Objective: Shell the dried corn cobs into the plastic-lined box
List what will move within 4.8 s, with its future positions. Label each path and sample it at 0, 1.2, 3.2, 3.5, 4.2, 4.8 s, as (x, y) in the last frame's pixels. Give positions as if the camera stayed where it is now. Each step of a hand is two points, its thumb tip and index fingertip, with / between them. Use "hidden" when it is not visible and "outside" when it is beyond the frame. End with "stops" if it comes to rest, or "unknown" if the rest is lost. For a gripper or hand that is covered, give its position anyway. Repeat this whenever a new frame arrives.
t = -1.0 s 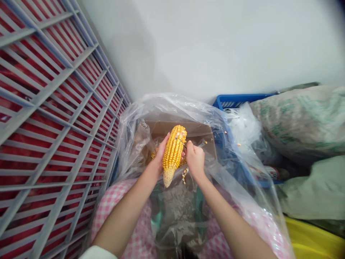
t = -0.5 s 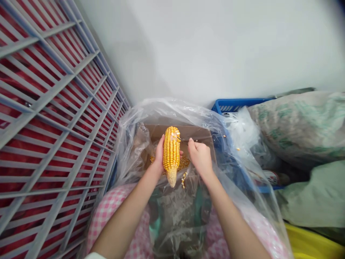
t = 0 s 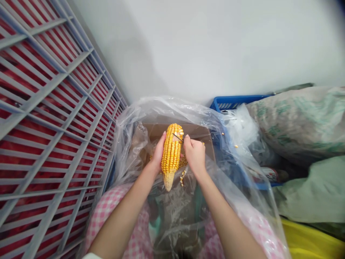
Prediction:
dried yellow corn cob: hidden (169, 150) (169, 147) (168, 146) (165, 143) (169, 145)
small green-handled screwdriver: (182, 140) (182, 139) (182, 154) (182, 147) (183, 144) (183, 151)
right hand: (187, 135)/(188, 151) (185, 135)/(191, 151) (187, 150)/(187, 160) (185, 143)/(187, 155) (185, 142)/(187, 159) (188, 145)/(191, 157)

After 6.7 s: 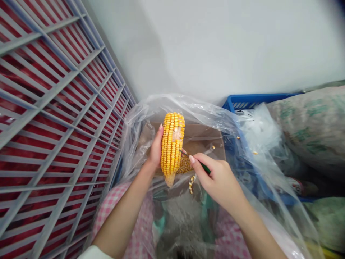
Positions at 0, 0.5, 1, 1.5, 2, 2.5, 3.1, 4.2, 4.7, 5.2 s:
dried yellow corn cob: (172, 147) (177, 150) (178, 153) (176, 152) (173, 149) (173, 149) (173, 146) (178, 149) (174, 147) (171, 145)
small green-handled screwdriver: (195, 160) (199, 162) (199, 164) (192, 161) (187, 154) (193, 157) (191, 155) (196, 163) (190, 159) (193, 159)
left hand: (160, 123)/(176, 130) (172, 130)/(183, 135) (175, 132)/(186, 140) (175, 134)/(181, 139) (166, 128)/(177, 135) (169, 127)/(179, 135) (166, 126)/(178, 133) (178, 134)/(181, 139) unknown
right hand: (193, 161)/(196, 172) (195, 161)/(200, 175) (193, 161)/(201, 174) (189, 158)/(191, 170) (185, 152)/(187, 164) (188, 155)/(190, 164) (188, 155)/(189, 166) (192, 161)/(196, 173) (187, 156)/(190, 169) (192, 158)/(193, 165)

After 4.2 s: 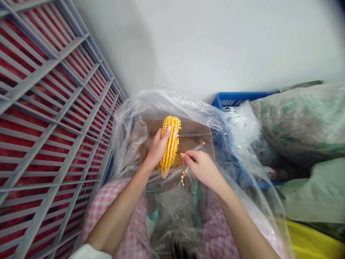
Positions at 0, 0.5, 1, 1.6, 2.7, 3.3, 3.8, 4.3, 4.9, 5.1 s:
dried yellow corn cob: (170, 144) (166, 142) (163, 140) (162, 139) (165, 140) (165, 143) (159, 139) (163, 140) (167, 143) (167, 144)
small green-handled screwdriver: (187, 156) (181, 153) (184, 153) (180, 144) (189, 159) (185, 161) (181, 157) (187, 157) (184, 160) (183, 160)
right hand: (183, 154)/(187, 166) (179, 150)/(181, 162) (183, 151)/(184, 158) (182, 149)/(182, 148) (184, 156)/(184, 167) (179, 159)/(179, 170) (177, 154)/(175, 164) (181, 155)/(182, 166) (179, 158)/(180, 169) (179, 157)/(180, 169)

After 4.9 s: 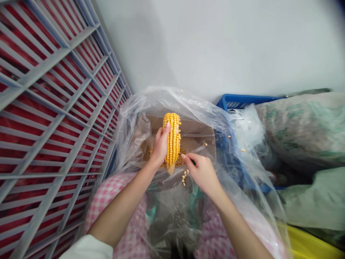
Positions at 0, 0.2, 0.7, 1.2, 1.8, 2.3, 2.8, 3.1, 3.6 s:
dried yellow corn cob: (172, 141) (172, 142) (170, 142) (172, 138) (180, 144) (177, 144) (177, 150) (172, 142) (175, 141)
small green-handled screwdriver: (188, 158) (188, 158) (191, 152) (198, 150) (195, 152) (189, 150) (189, 144) (195, 145) (196, 147)
left hand: (168, 125)/(173, 130) (169, 126)/(173, 131) (160, 126)/(171, 131) (164, 119)/(178, 128) (174, 125)/(183, 131) (168, 125)/(180, 131) (169, 125)/(184, 136) (163, 121)/(178, 131) (174, 124)/(181, 129)
right hand: (184, 156)/(184, 167) (184, 156)/(184, 167) (187, 149)/(189, 162) (193, 147)/(195, 159) (190, 149)/(193, 161) (186, 147)/(185, 159) (185, 142)/(187, 154) (190, 141)/(198, 154) (192, 145)/(201, 159)

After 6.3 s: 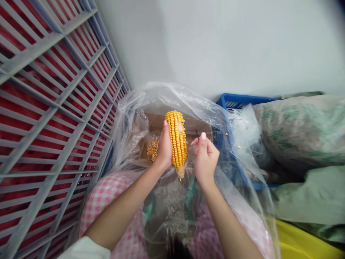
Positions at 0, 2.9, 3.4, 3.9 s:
small green-handled screwdriver: (196, 143) (178, 148) (180, 151) (193, 152)
right hand: (204, 136)/(193, 144) (178, 149)/(177, 153) (181, 152)/(181, 157) (188, 150)/(188, 158)

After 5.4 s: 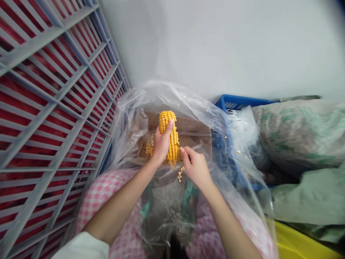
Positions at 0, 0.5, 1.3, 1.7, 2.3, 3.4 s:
dried yellow corn cob: (171, 137) (172, 144) (173, 142) (174, 148) hidden (173, 145)
small green-handled screwdriver: (183, 150) (193, 147) (182, 149) (186, 147) (180, 146) (185, 148)
left hand: (171, 124)/(172, 124) (173, 122)/(180, 131) (176, 126)/(176, 129) (174, 123)/(182, 136) unknown
right hand: (181, 150)/(182, 160) (190, 147)/(192, 158) (181, 149)/(183, 156) (188, 148)/(191, 157) (180, 146)/(181, 159) (186, 149)/(188, 158)

